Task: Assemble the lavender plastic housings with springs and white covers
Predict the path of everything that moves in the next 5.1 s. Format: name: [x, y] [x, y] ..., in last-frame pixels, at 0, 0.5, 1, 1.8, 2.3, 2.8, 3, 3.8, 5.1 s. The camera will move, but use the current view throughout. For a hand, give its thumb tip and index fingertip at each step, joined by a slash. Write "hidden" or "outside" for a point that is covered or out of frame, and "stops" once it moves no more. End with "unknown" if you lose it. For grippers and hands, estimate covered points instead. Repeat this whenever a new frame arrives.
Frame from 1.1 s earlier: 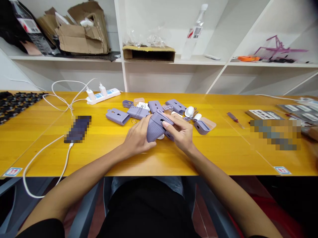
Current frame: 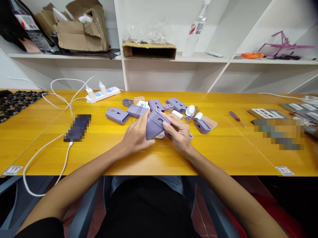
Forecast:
left hand: [150, 137]/[150, 110] [151, 137]/[151, 110] [152, 137]/[152, 110] [152, 139]/[152, 112] [152, 137]/[151, 110] [149, 137]/[151, 110] [149, 137]/[150, 108] [151, 138]/[153, 109] [158, 136]/[147, 105]
right hand: [163, 124]/[160, 113] [165, 124]/[161, 113] [166, 123]/[162, 112] [166, 122]/[162, 112] [164, 123]/[160, 113] [163, 123]/[159, 113] [163, 123]/[158, 112] [165, 122]/[161, 112] [154, 131]/[162, 109]

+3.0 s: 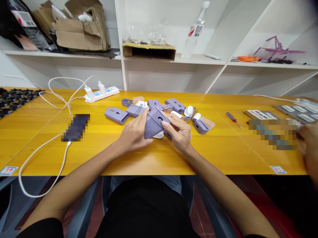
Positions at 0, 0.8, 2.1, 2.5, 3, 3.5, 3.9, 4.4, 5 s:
lavender plastic housing: [154, 124] [154, 125] [155, 123] [153, 126] [143, 127] [138, 126] [134, 127] [124, 132] [127, 135]
white oval cover: [159, 136] [159, 136] [159, 136] [159, 136] [159, 136] [152, 134] [163, 122] [173, 128] [168, 124]
left hand: [149, 137]/[149, 108] [151, 138]/[152, 110] [158, 136]/[147, 105] [157, 133]/[155, 114] [147, 118]/[139, 111] [134, 111]/[137, 109] [128, 112]/[133, 111] [121, 103]/[121, 109] [126, 108]/[126, 111]
right hand: [163, 123]/[158, 112] [165, 122]/[161, 112] [154, 131]/[162, 109] [156, 132]/[161, 112] [157, 129]/[155, 125] [155, 137]/[153, 133] [159, 126]/[160, 122] [171, 118]/[169, 122] [170, 116]/[168, 119]

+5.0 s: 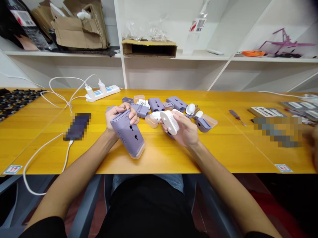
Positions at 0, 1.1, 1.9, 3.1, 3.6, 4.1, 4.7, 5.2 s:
lavender plastic housing: [128, 134] [136, 134] [136, 134] [145, 123] [141, 127] [135, 122] [160, 116] [166, 116]
white oval cover: [169, 122] [149, 131] [145, 132] [153, 130] [151, 127] [141, 115] [159, 107] [165, 107]
left hand: [126, 107]/[126, 110] [133, 113]/[136, 113] [133, 114]/[138, 116] [153, 130]/[146, 108] [150, 118]/[142, 103] [126, 100]/[132, 103] [153, 117]/[139, 109] [156, 125]/[150, 111]
right hand: [171, 115]/[169, 118] [149, 134]/[148, 124] [146, 137]/[146, 128] [150, 135]/[150, 121] [152, 134]/[152, 119] [147, 143]/[149, 117] [172, 116]/[174, 104] [179, 110]/[179, 102]

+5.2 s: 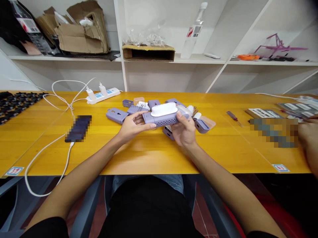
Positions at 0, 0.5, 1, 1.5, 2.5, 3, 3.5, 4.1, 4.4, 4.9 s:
lavender plastic housing: [165, 118] [165, 117] [172, 124] [156, 137] [151, 140] [153, 138] [146, 134] [131, 146] [131, 146] [132, 141]
white oval cover: [164, 109] [163, 108] [167, 116] [150, 132] [149, 142] [148, 146] [147, 135] [138, 138] [133, 141] [117, 136]
left hand: [155, 126]/[150, 113] [156, 125]/[149, 113] [165, 144]/[158, 116] [167, 139]/[159, 110] [139, 110]/[141, 111] [148, 120]/[153, 119] [148, 116]/[148, 113] [138, 124]/[138, 125] [133, 125]/[135, 127] [136, 149]/[139, 135]
right hand: [177, 112]/[177, 104] [177, 111]/[176, 103] [185, 109]/[185, 95] [162, 122]/[155, 111] [147, 153]/[144, 128] [153, 148]/[149, 131] [152, 132]/[148, 124] [151, 134]/[151, 130] [151, 133]/[152, 130] [152, 131]/[153, 129]

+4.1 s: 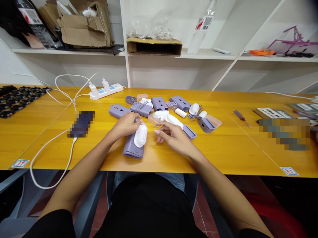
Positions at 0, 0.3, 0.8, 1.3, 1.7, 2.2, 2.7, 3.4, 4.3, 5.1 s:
lavender plastic housing: [135, 143] [134, 143] [136, 138] [109, 132] [102, 133] stops
white oval cover: [141, 136] [136, 138] [120, 133] [106, 128] [105, 128] stops
tangled metal coil springs: [138, 117] [138, 117] [138, 117] [138, 117] [138, 117] [138, 117] [138, 117] [138, 117] [138, 117] [151, 116]
left hand: [141, 121]/[141, 122] [136, 122]/[138, 124] [139, 146]/[142, 132] [112, 133]/[113, 122] [133, 116]/[130, 110] [135, 108]/[133, 110] [137, 103]/[137, 107] [133, 103]/[136, 98] [142, 101]/[139, 102] [145, 96]/[140, 100]
right hand: [154, 131]/[154, 127] [155, 131]/[155, 128] [156, 129]/[157, 127] [157, 128]/[157, 126] [175, 117]/[173, 116] [172, 100]/[171, 107] [169, 110]/[167, 114] [169, 111]/[167, 115] [164, 115]/[162, 116] [153, 122]/[156, 125]

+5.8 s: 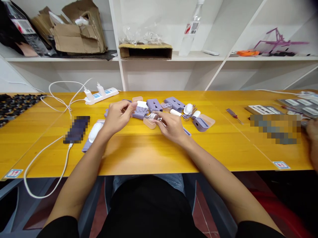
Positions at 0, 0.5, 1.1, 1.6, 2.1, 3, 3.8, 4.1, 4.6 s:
tangled metal coil springs: [151, 116] [148, 133] [152, 136] [145, 125] [144, 126] [150, 119] [152, 119] [150, 122] [151, 125]
left hand: [137, 103]/[134, 114] [148, 122]/[150, 120] [160, 137]/[158, 125] [158, 124]/[155, 124] [153, 113]/[151, 127] [151, 115]/[149, 116] [152, 119]/[155, 113] [156, 117]/[158, 114] [155, 115]/[159, 112]
right hand: [154, 120]/[152, 116] [163, 115]/[155, 115] [164, 116]/[156, 114] [158, 121]/[154, 116] [158, 120]/[154, 116] [159, 117]/[158, 117] [154, 119]/[153, 109] [155, 117]/[154, 111] [159, 116]/[156, 111]

